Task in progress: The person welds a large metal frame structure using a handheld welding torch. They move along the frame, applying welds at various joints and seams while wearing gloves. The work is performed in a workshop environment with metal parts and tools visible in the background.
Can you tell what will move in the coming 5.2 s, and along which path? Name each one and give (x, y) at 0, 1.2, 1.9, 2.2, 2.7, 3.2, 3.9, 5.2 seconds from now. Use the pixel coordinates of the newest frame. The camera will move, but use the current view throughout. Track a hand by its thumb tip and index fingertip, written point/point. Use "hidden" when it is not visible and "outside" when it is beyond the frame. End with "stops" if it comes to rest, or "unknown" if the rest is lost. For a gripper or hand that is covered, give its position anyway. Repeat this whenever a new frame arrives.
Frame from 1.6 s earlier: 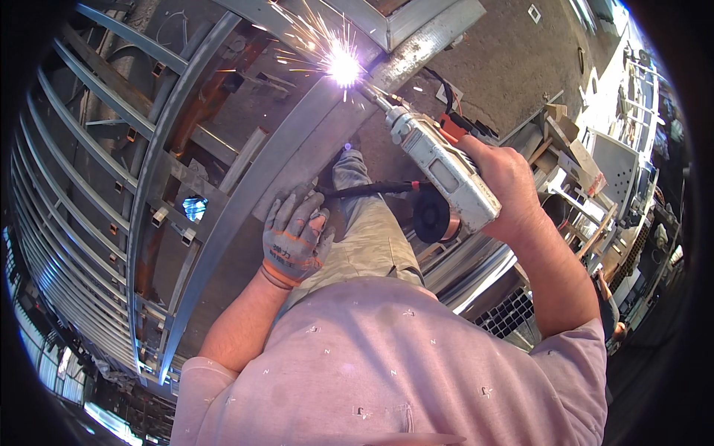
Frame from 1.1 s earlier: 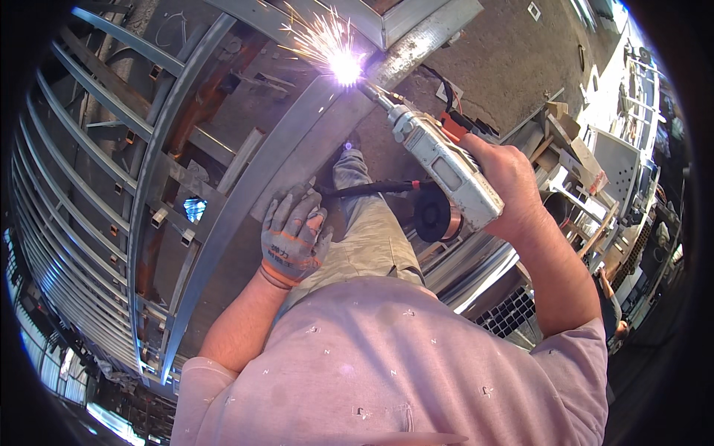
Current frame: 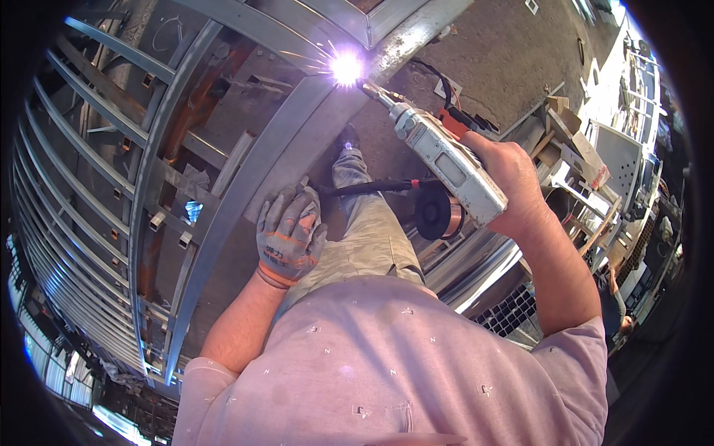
silver handheld laser welding torch: (446, 161) (430, 167) (437, 162) (437, 162) (440, 159) (445, 156) (453, 153) (501, 167)
right hand: (458, 189)/(459, 156) (447, 195)/(440, 154) (442, 190)/(443, 150) (444, 200)/(443, 141) (459, 176)/(451, 145) (458, 173)/(453, 143) (458, 173)/(457, 143) (498, 196)/(499, 172)

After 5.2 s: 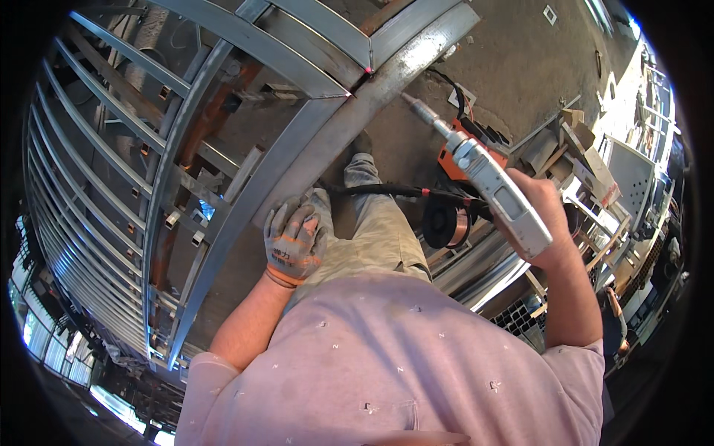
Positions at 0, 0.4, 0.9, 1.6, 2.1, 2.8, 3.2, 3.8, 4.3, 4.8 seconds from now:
silver handheld laser welding torch: (496, 190) (445, 188) (445, 187) (446, 189) (450, 187) (451, 187) (479, 188) hidden (355, 35) (329, 51)
left hand: (320, 230)/(316, 218) (318, 230)/(315, 222) (319, 231)/(315, 222) (317, 231)/(315, 222) (316, 231)/(315, 221) (317, 230)/(314, 220) (318, 234)/(315, 222) (252, 268)/(240, 260) (223, 292)/(212, 285) (219, 298)/(209, 290)
right hand: (491, 218)/(494, 194) (456, 210)/(452, 174) (454, 203)/(454, 173) (455, 198)/(456, 171) (457, 199)/(458, 170) (458, 201)/(457, 170) (481, 205)/(483, 181) (659, 157)/(658, 125) (397, 106)/(402, 47) (356, 101)/(380, 63)

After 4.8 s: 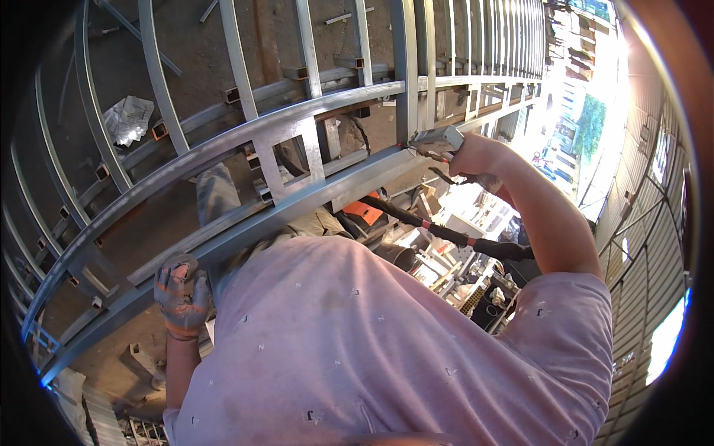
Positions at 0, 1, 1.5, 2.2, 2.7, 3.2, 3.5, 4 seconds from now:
silver handheld laser welding torch: (440, 143) (427, 128) (423, 125) (422, 123) (424, 123) (424, 122) (425, 123) (442, 140)
right hand: (451, 174)/(452, 162) (439, 161)/(445, 159) (439, 153)/(445, 154) (443, 151)/(447, 153) (443, 153)/(449, 155) (444, 155)/(451, 158) (444, 158)/(454, 161) (457, 173)/(462, 173)

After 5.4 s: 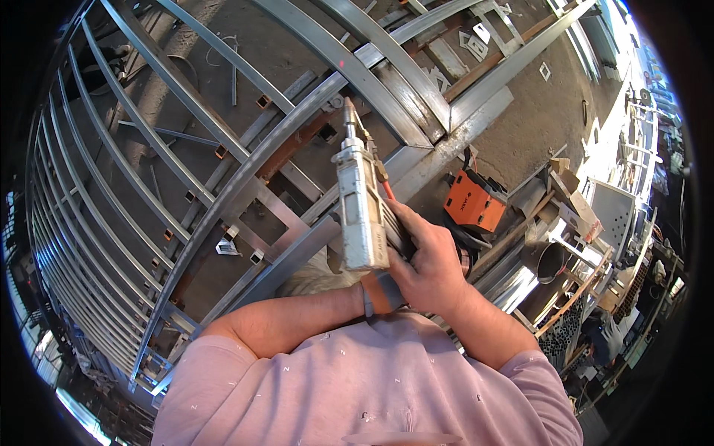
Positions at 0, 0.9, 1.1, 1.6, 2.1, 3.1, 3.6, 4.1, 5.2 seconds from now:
silver handheld laser welding torch: (361, 203) (345, 162) (345, 163) (336, 162) (337, 161) (351, 172) (355, 178) (357, 185) (347, 189)
left hand: (397, 256)/(429, 260) (396, 214)/(427, 220) (396, 214)/(428, 222) unknown
right hand: (383, 251)/(387, 203) (350, 198)/(366, 165) (352, 199)/(367, 166) (354, 199)/(368, 168) (351, 201)/(370, 168) (360, 207)/(375, 175) (365, 212)/(379, 179) (365, 221)/(380, 182) (360, 222)/(372, 178)

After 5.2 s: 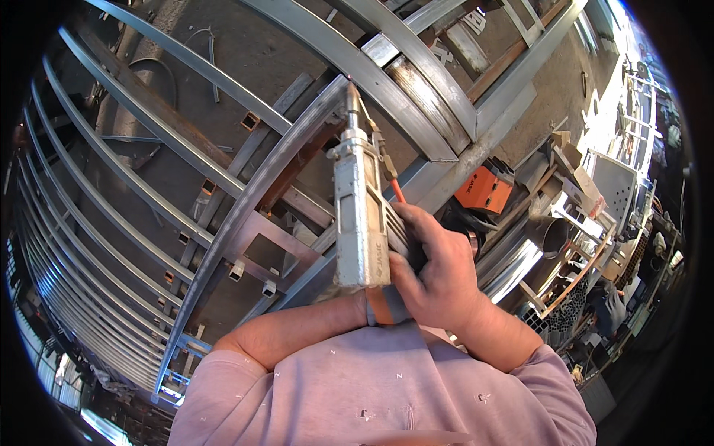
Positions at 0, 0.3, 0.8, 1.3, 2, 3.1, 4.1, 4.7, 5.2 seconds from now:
silver handheld laser welding torch: (361, 210) (348, 198) (351, 198) (355, 199) (363, 202) (374, 210) (521, 234) hidden (624, 31)
left hand: (406, 265)/(434, 265) (406, 254)/(433, 254) (411, 254)/(437, 254) (414, 254)/(438, 253) (416, 256)/(439, 256) (427, 268)/(446, 271) (454, 318)/(454, 282) (238, 275)/(220, 263) (240, 282)/(215, 273)
right hand: (385, 261)/(396, 210) (378, 245)/(389, 198) (383, 243)/(393, 201) (387, 243)/(396, 201) (398, 244)/(403, 201) (411, 250)/(414, 209) (489, 265)/(500, 241) (655, 264)/(661, 242) (610, 79)/(605, 52)

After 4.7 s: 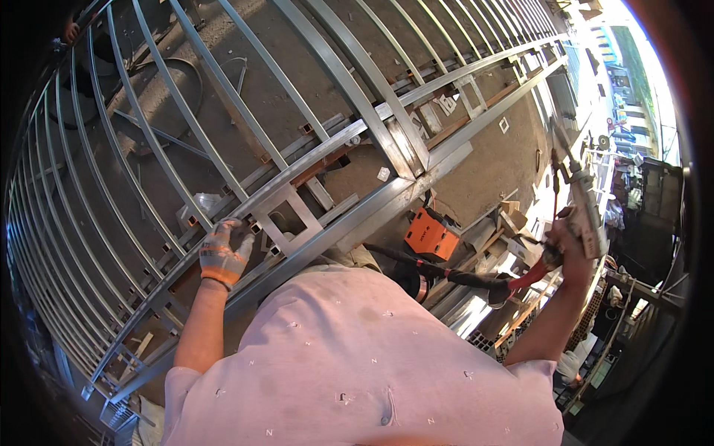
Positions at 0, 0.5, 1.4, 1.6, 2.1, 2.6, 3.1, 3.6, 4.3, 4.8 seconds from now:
silver handheld laser welding torch: (583, 210) (520, 96) (377, 66) (369, 65) (368, 79) (361, 86) (360, 84) (357, 82) (359, 79) (361, 77)
left hand: (248, 239)/(238, 225) (244, 250)/(228, 234) (282, 103)/(285, 80) (279, 98)/(286, 80) (276, 93)/(284, 80) (278, 90)/(286, 80) (276, 87)/(286, 77) (275, 90)/(285, 78) (273, 94)/(284, 80) (273, 98)/(285, 81)
right hand: (557, 223)/(561, 212) (506, 125)/(506, 112) (419, 76)/(397, 69) (404, 81)/(381, 76) (398, 90)/(379, 87) (393, 96)/(374, 94) (399, 92)/(374, 91) (399, 92)/(370, 91) (404, 88)/(366, 85) (405, 88)/(367, 86)

